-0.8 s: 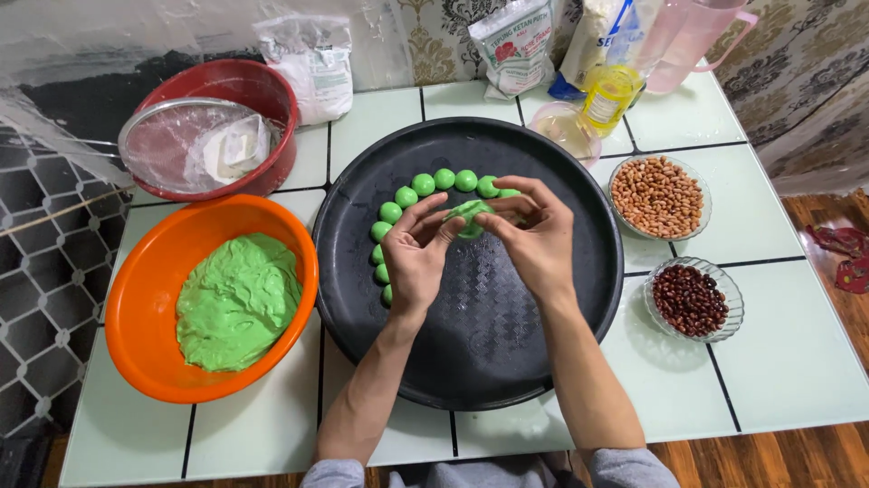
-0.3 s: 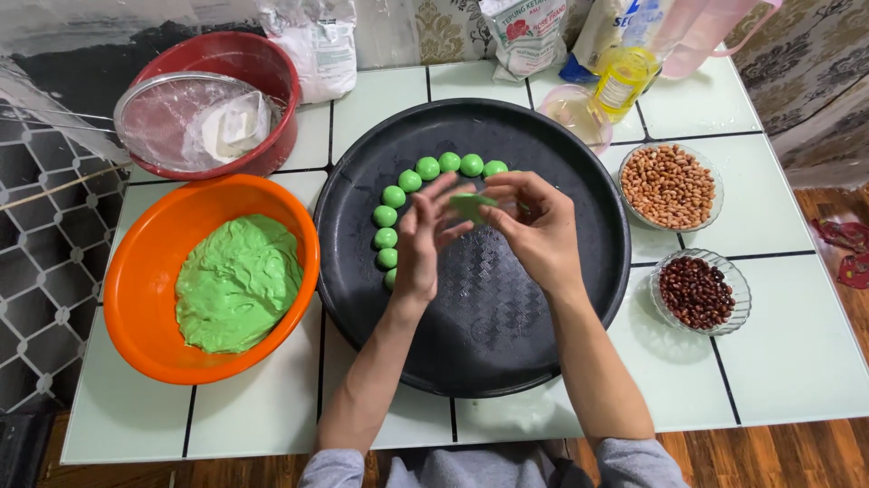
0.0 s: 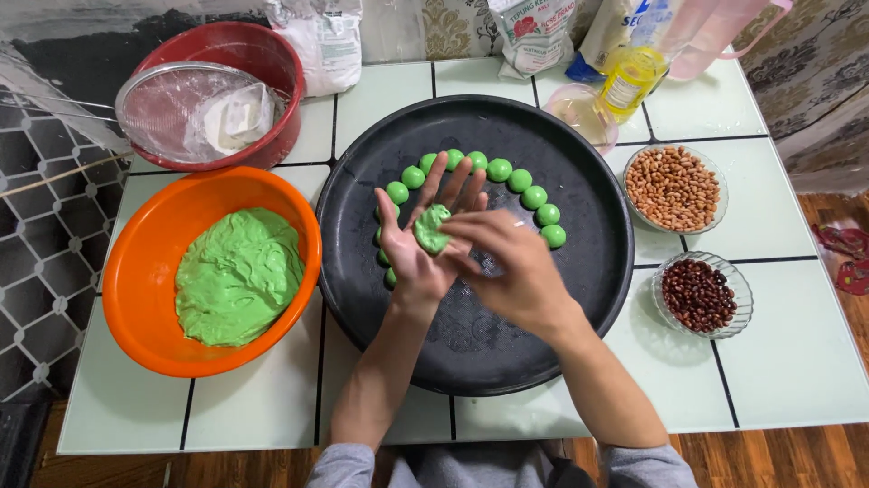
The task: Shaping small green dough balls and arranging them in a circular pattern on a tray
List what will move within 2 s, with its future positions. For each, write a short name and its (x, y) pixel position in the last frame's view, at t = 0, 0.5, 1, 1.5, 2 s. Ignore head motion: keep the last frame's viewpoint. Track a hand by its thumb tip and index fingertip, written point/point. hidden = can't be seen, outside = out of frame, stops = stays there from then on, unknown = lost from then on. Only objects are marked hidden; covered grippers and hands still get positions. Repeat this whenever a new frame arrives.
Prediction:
small piece of green dough: (432, 229) (446, 269) (455, 281) (430, 241) (446, 240)
left hand: (373, 188)/(448, 156) (382, 216)/(473, 171) (399, 209)/(478, 171) (363, 187)/(432, 141) (378, 198)/(445, 176)
right hand: (448, 255)/(440, 227) (437, 194)/(470, 131) (432, 193)/(462, 126) (438, 233)/(430, 199) (451, 232)/(450, 215)

